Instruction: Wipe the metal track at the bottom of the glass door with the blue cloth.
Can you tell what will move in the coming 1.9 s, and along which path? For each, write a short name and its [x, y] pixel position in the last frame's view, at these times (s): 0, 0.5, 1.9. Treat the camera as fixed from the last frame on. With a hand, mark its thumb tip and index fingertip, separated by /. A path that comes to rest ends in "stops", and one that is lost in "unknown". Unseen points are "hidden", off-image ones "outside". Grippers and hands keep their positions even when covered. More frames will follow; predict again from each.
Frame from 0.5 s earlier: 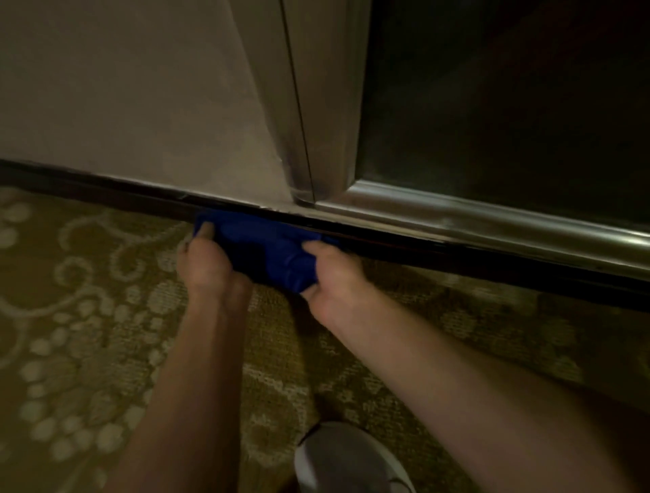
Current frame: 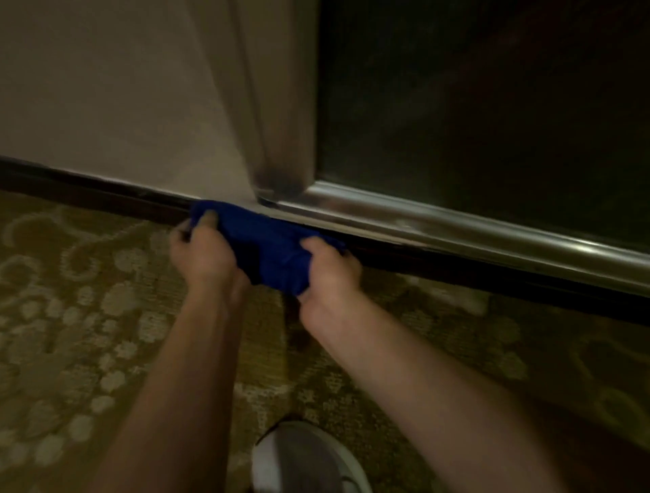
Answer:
blue cloth: [264, 245] [492, 301] [344, 276]
left hand: [218, 208]/[209, 210] [454, 272]/[446, 272] [290, 251]/[287, 254]
right hand: [296, 246]/[311, 240] [537, 300]/[545, 297] [385, 273]/[399, 260]

